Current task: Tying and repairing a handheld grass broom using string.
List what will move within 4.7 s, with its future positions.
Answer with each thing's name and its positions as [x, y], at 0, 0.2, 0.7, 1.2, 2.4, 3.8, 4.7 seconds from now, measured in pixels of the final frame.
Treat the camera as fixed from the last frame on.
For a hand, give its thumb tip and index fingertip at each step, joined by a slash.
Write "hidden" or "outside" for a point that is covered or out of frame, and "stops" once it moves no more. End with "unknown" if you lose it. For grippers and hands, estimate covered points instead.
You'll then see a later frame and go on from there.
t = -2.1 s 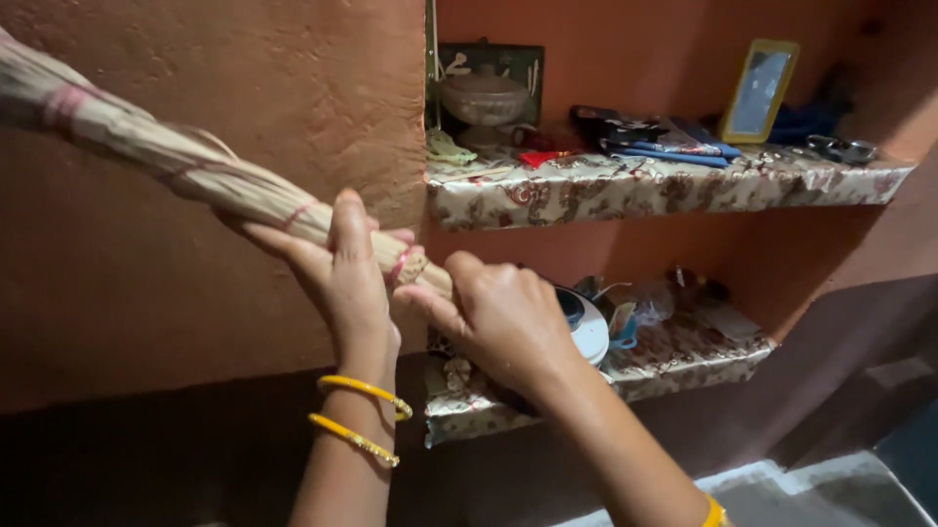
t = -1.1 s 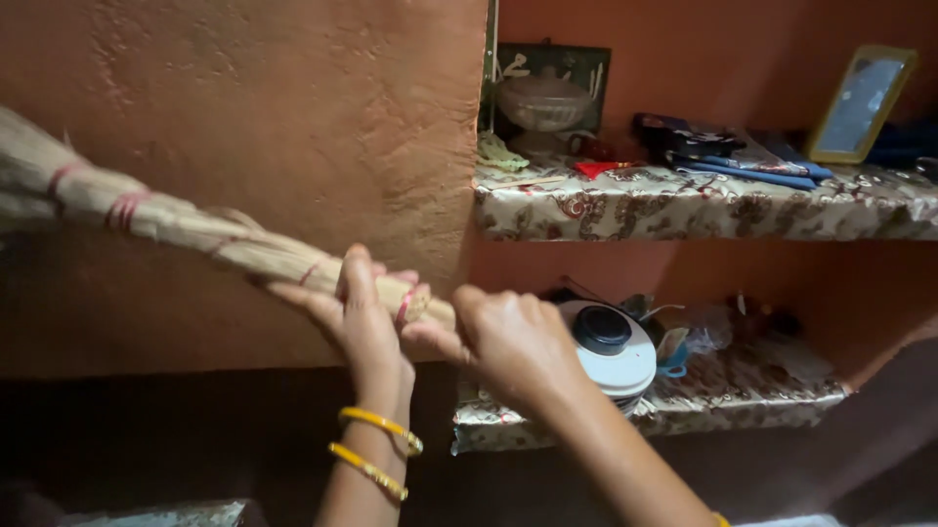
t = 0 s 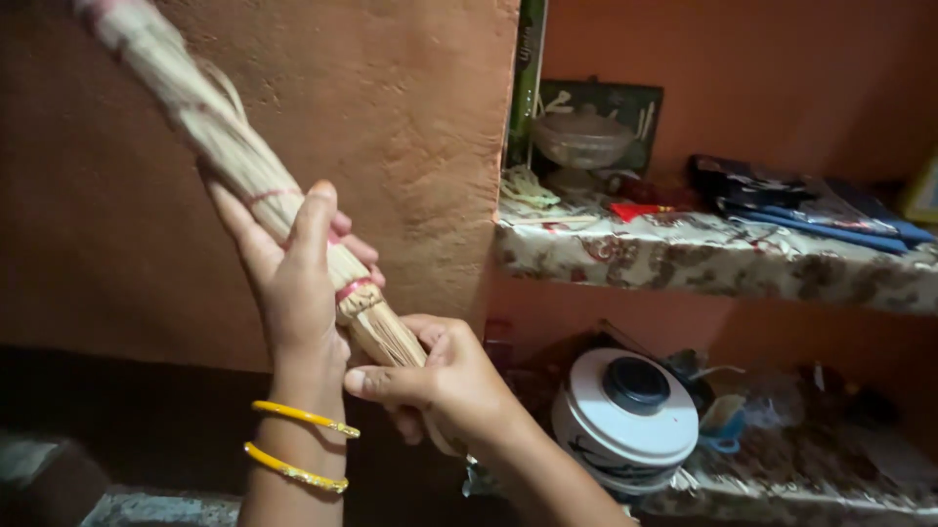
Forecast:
grass broom tied with pink string: [191, 100] [217, 98] [324, 250] [444, 248] [452, 307] [427, 416] [443, 415]
left hand: [324, 199]/[210, 171] [361, 236]/[258, 193] [433, 304]/[342, 278] [514, 299]/[415, 259] [538, 363]/[426, 319] [508, 449]/[432, 421] [525, 459]/[431, 434]
right hand: [352, 380]/[369, 367] [369, 380]/[387, 375] [455, 415]/[469, 410] [531, 416]/[539, 420] [539, 468]/[549, 469] outside outside

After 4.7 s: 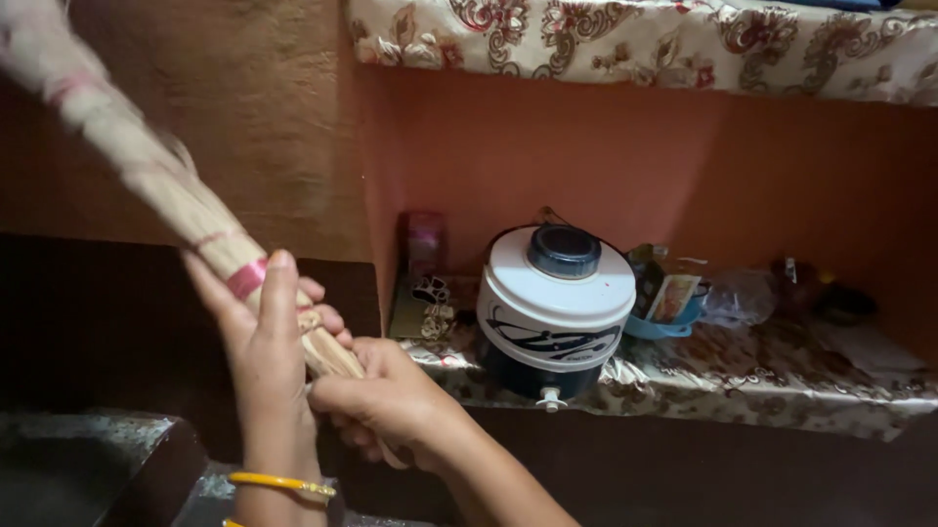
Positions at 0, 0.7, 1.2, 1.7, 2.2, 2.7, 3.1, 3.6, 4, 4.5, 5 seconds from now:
grass broom tied with pink string: [147, 164] [189, 41] [136, 315] [25, 124] [168, 280] [97, 200] [160, 190] [150, 336] [85, 87] [137, 324] outside
left hand: [289, 255]/[194, 234] [323, 229]/[195, 166] [260, 335]/[209, 338] [227, 246]/[107, 233] [288, 327]/[232, 326] [246, 279]/[173, 267] [293, 281]/[219, 263] [250, 349]/[225, 349] [236, 221]/[151, 196] [231, 331]/[211, 339] [157, 231]/[90, 214]
right hand: [314, 397]/[333, 397] [312, 364]/[307, 346] [294, 440]/[312, 443] [265, 384]/[280, 395] [336, 430]/[351, 444] [306, 407]/[312, 405] [328, 400]/[334, 406] [305, 452]/[319, 462] [273, 359]/[272, 348] [276, 420]/[302, 436] [232, 374]/[245, 358]

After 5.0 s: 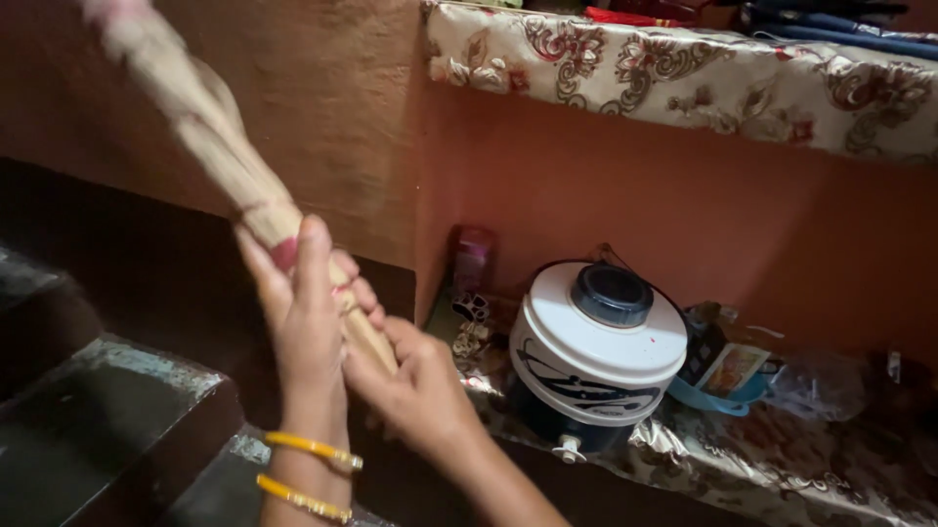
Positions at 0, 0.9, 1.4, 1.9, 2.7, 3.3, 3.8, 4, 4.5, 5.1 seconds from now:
grass broom tied with pink string: [202, 124] [282, 336] [369, 126] [291, 335] [395, 221] [364, 366] [421, 223] [420, 318] [455, 459] [606, 350]
left hand: [311, 225]/[257, 204] [347, 346]/[337, 356] [424, 252]/[367, 215] [348, 359]/[340, 360] [474, 309]/[432, 291] [446, 393]/[412, 401] [501, 281]/[438, 278] [511, 367]/[464, 357] [546, 458]/[499, 452] [707, 441]/[646, 408]
right hand: [346, 356]/[353, 345] [391, 433]/[417, 439] [427, 374]/[424, 359] [399, 443]/[427, 454] [506, 425]/[513, 423] [519, 510]/[543, 500] [552, 419]/[559, 416] [564, 501]/[572, 498] outside outside

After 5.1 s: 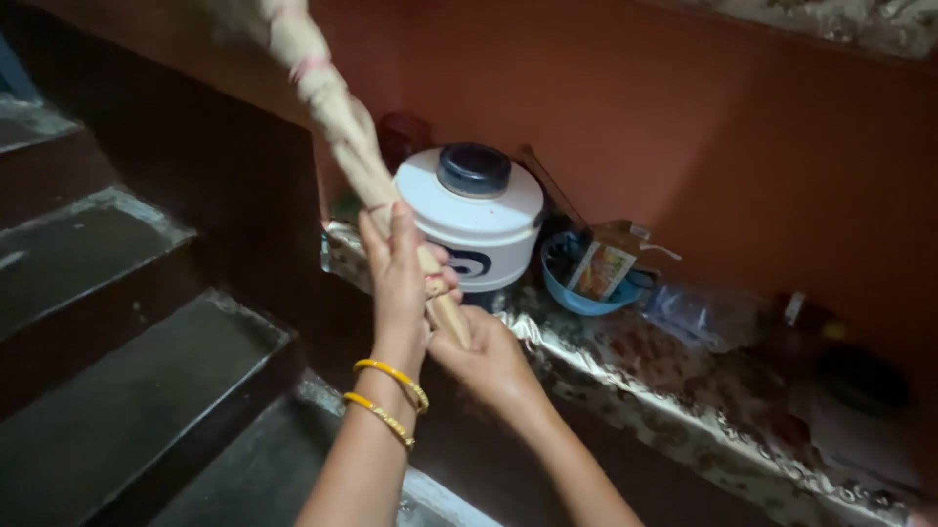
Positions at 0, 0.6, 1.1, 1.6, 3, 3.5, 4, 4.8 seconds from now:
grass broom tied with pink string: [342, 129] [245, 168] [257, 55] [234, 191] [244, 144] [226, 97] outside [151, 38]
left hand: [403, 206]/[398, 200] [313, 227]/[324, 245] [297, 120]/[299, 123] [274, 206]/[278, 221] [289, 163]/[292, 180] [284, 137]/[276, 147] [283, 44]/[265, 37] [192, 62]/[208, 83]
right hand: [430, 336]/[438, 335] [376, 355]/[389, 342] [324, 246]/[340, 250] [295, 284]/[315, 284] [314, 226]/[334, 239] [317, 230]/[326, 219] [297, 145]/[311, 142] [229, 127]/[254, 142]

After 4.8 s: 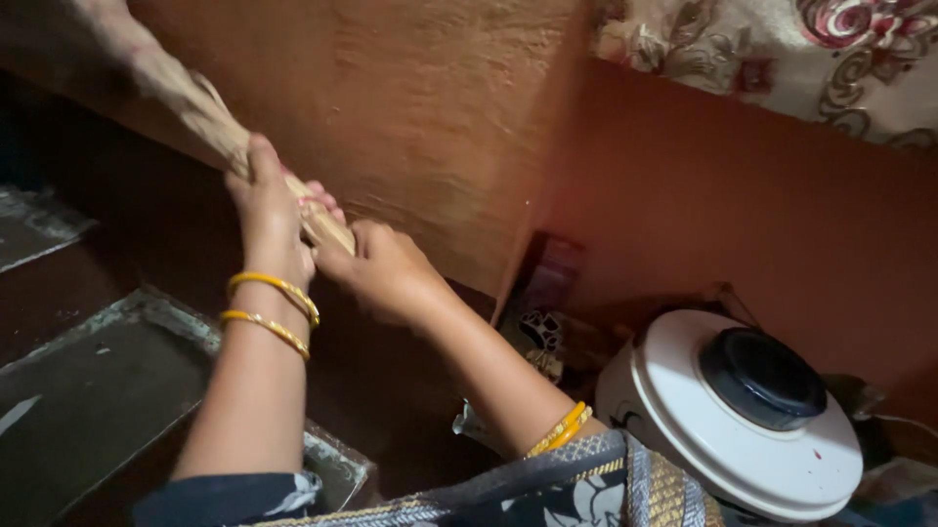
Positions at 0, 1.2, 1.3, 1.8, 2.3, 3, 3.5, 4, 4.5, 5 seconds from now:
grass broom tied with pink string: [191, 100] [632, 293] [789, 232] [783, 327] [655, 514] [700, 472] [825, 433] [696, 430] [679, 246] [645, 75]
left hand: [254, 137]/[272, 165] [688, 350]/[625, 343] [848, 331]/[740, 307] [836, 415]/[783, 415] outside outside outside/[838, 522] outside [764, 360]/[650, 329] [718, 226]/[605, 155]
right hand: [319, 254]/[349, 269] outside/[749, 522] outside/[834, 519] outside outside outside outside outside outside [665, 413]/[639, 375]

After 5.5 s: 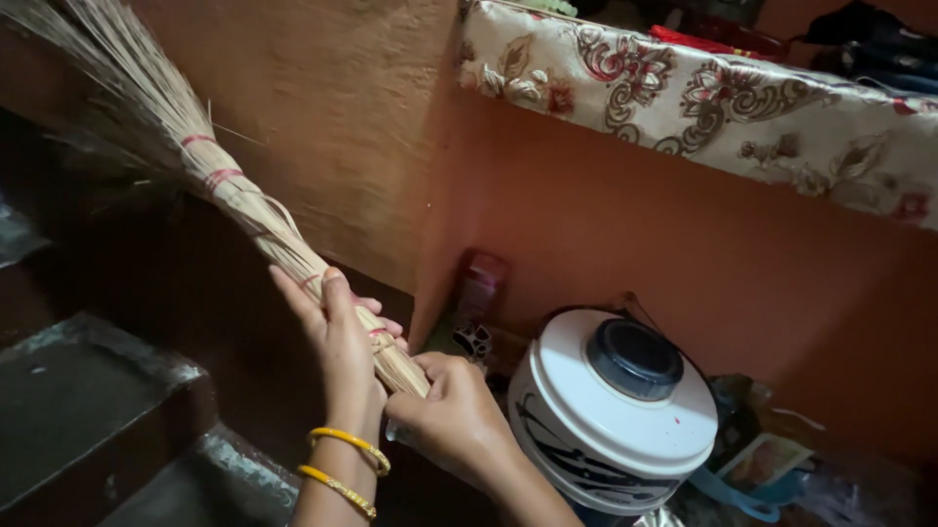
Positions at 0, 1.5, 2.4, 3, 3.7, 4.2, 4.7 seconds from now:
grass broom tied with pink string: [268, 227] [322, 119] [278, 218] [411, 30] [271, 212] [422, 46] [301, 188]
left hand: [333, 270]/[279, 269] [414, 216]/[314, 170] [367, 269]/[289, 265] [466, 202]/[377, 112] [363, 260]/[279, 258] [476, 209]/[389, 125] [391, 259]/[308, 244]
right hand: [396, 404]/[393, 390] [410, 357]/[405, 341] [395, 381]/[392, 377] [426, 328]/[415, 300] [402, 372]/[398, 370] [429, 328]/[423, 318] [417, 374]/[410, 370]

